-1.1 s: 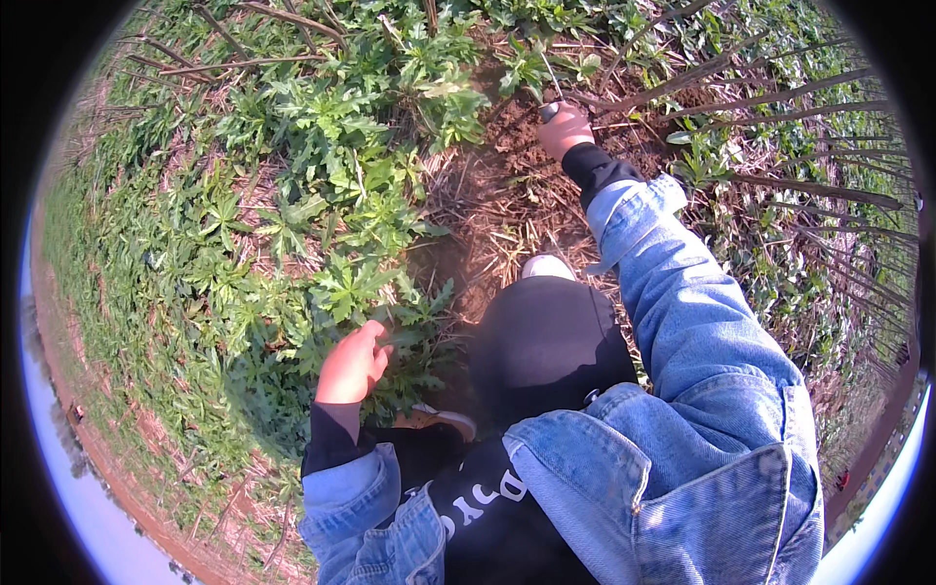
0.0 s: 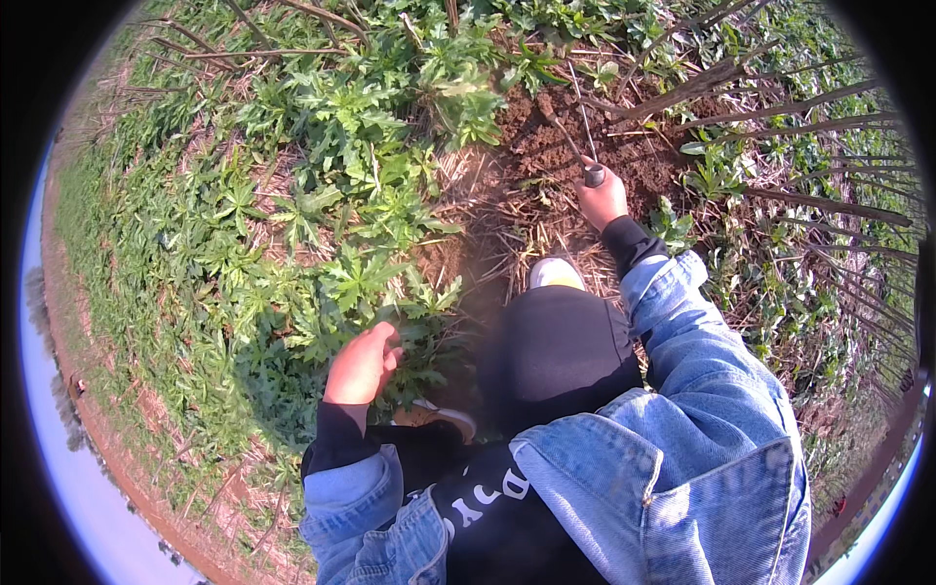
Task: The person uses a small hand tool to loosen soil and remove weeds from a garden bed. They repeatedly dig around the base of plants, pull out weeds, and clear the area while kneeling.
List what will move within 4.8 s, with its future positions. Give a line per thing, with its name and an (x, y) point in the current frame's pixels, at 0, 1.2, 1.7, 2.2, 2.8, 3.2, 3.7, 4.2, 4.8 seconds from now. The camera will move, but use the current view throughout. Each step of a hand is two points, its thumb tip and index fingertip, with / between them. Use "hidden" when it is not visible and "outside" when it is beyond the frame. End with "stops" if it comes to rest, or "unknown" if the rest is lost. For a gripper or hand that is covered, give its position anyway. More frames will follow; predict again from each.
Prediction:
small hand hoe with dark handle: (575, 151) (601, 153) (564, 124) (482, 176) (545, 165) (537, 166) (549, 167) (501, 154) (490, 113)
left hand: (389, 347)/(390, 340) (389, 367)/(378, 354) (398, 374)/(388, 361) (390, 365)/(389, 355) (395, 367)/(392, 356) (398, 351)/(393, 341) (393, 336)/(389, 327) (374, 343)/(369, 332) (377, 412)/(364, 400)
right hand: (578, 183)/(580, 163) (646, 180)/(645, 177) (584, 146)/(576, 129) (524, 209)/(507, 180) (565, 199)/(555, 177) (562, 199)/(550, 178) (571, 198)/(559, 179) (513, 176)/(504, 163) (530, 135)/(529, 119)

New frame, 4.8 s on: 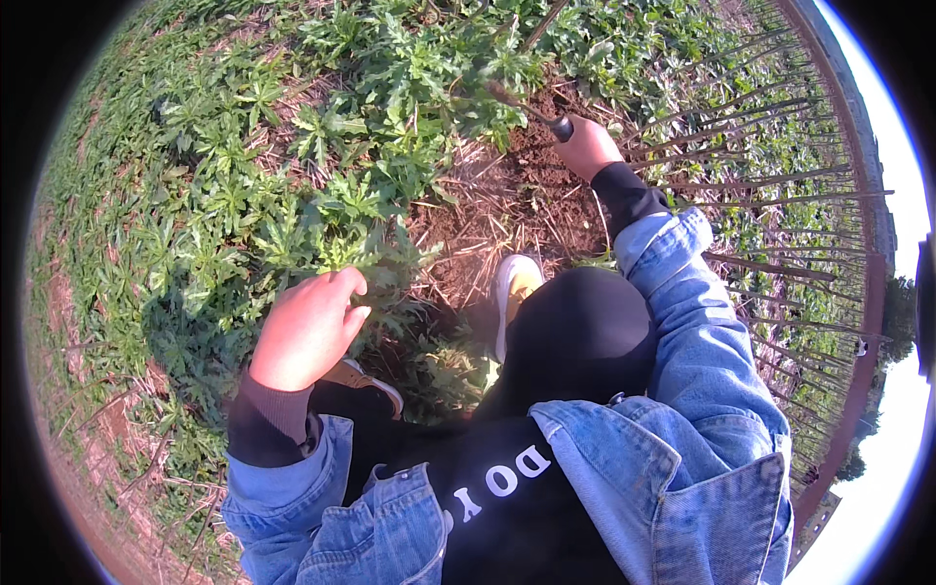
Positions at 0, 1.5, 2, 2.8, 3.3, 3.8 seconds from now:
small hand hoe with dark handle: (535, 114) (534, 195) (563, 183) (557, 206) (545, 127) (521, 111)
left hand: (360, 313)/(353, 293) (365, 298)/(359, 281) (361, 284)/(354, 268) (354, 285)/(348, 273) (354, 280)/(350, 270) (347, 282)/(342, 272)
right hand: (560, 141)/(560, 131) (542, 222)/(545, 205) (571, 219)/(575, 203) (562, 232)/(567, 224) (545, 153)/(549, 145) (510, 120)/(516, 112)

